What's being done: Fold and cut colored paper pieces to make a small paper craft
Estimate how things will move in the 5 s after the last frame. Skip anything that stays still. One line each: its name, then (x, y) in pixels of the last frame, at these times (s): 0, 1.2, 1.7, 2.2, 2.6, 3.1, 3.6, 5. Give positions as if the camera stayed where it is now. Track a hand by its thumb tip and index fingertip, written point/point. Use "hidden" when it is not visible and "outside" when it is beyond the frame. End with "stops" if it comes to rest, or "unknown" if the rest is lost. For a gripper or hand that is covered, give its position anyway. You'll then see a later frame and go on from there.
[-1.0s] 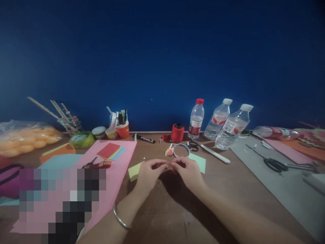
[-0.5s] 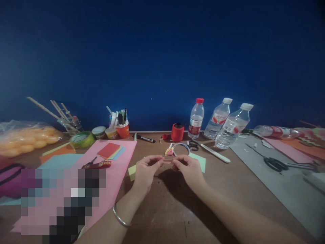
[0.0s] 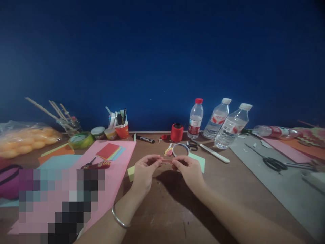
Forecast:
small pink folded paper: (167, 160) (167, 165) (166, 172) stops
left hand: (162, 161)/(159, 157) (159, 166)/(163, 166) (160, 171)/(161, 175) (164, 173)/(165, 174) (161, 174)/(162, 176) (159, 177)/(162, 172) (158, 180)/(162, 171) (158, 177)/(161, 177)
right hand: (174, 161)/(174, 162) (175, 164)/(174, 165) (175, 173)/(171, 176) (174, 174)/(172, 175) (175, 174)/(175, 177) (177, 175)/(176, 176) (176, 174)/(173, 174) (169, 174)/(169, 172)

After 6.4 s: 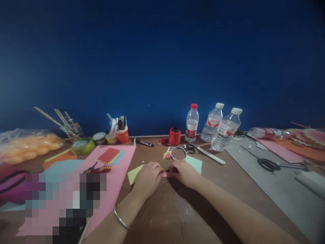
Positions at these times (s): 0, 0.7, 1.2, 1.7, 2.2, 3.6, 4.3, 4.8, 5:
small pink folded paper: (165, 174) (164, 178) (164, 177) (164, 177) (165, 177) (166, 177) (166, 178) (168, 177) (170, 177)
left hand: (162, 173)/(165, 173) (161, 177)/(160, 180) (162, 177)/(164, 178) (163, 178)/(161, 180) (162, 178)/(161, 180) (161, 180)/(162, 182) (165, 177)/(167, 178) (165, 180)/(167, 182) (165, 186)/(169, 181)
right hand: (168, 174)/(172, 175) (173, 177)/(173, 178) (169, 177)/(171, 178) (171, 178)/(173, 180) (171, 179)/(170, 180) (179, 179)/(173, 180) (170, 179)/(175, 178) (171, 178)/(175, 178) (174, 178)/(174, 178)

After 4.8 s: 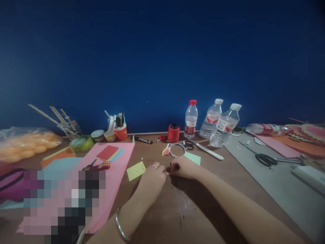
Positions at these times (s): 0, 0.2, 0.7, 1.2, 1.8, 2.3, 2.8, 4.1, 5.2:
small pink folded paper: (167, 174) (169, 173) (169, 173) (164, 174) (165, 173) (162, 172) (165, 171) (165, 164) (165, 161)
left hand: (164, 176)/(165, 178) (164, 182)/(168, 177) (163, 183)/(169, 176) (156, 179)/(158, 179) (159, 181)/(162, 178) (162, 171)/(160, 173) (163, 171)/(164, 173) (165, 166)/(165, 166) (162, 164)/(164, 165)
right hand: (170, 174)/(173, 174) (173, 174)/(173, 174) (172, 173)/(173, 172) (171, 174)/(173, 173) (170, 173)/(173, 172) (168, 172)/(170, 172) (167, 171)/(167, 173) (165, 164)/(166, 166) (165, 165)/(164, 160)

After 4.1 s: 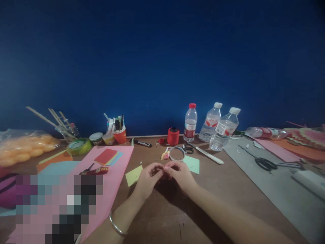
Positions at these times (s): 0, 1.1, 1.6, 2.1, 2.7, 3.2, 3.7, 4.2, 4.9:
right hand: (165, 168)/(165, 171) (165, 170)/(164, 165) (164, 171)/(164, 163) (166, 166)/(166, 169) (164, 169)/(166, 168) (164, 170)/(165, 167) (166, 166)/(164, 166) (167, 167)/(166, 168) (167, 174)/(167, 166)

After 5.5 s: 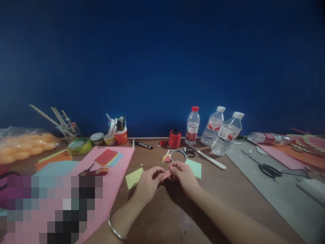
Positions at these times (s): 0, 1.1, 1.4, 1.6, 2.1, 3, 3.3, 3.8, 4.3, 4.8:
left hand: (162, 174)/(166, 173) (163, 173)/(168, 171) (163, 173)/(169, 171) (164, 174)/(170, 172) (163, 174)/(170, 172) (164, 172)/(163, 172) (161, 170)/(161, 168) (162, 171)/(161, 169) (158, 168)/(159, 166) (166, 174)/(167, 175)
right hand: (170, 167)/(170, 168) (168, 172)/(167, 174) (169, 171)/(168, 174) (169, 172)/(169, 174) (169, 172)/(169, 175) (169, 169)/(169, 173) (167, 172)/(167, 174) (167, 173)/(167, 177) (169, 171)/(166, 170) (169, 174)/(169, 166)

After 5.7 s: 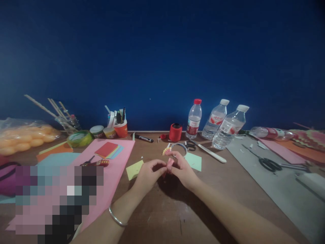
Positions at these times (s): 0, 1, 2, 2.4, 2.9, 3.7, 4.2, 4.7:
left hand: (166, 168)/(168, 168) (167, 166)/(167, 167) (166, 168)/(165, 162) (165, 166)/(166, 161) (161, 166)/(164, 160) stops
right hand: (168, 167)/(168, 156) (165, 169)/(164, 157) (166, 166)/(165, 164) (169, 166)/(166, 160) (167, 165)/(170, 165) (171, 158)/(170, 159) (168, 164)/(169, 163) (166, 166)/(166, 161)

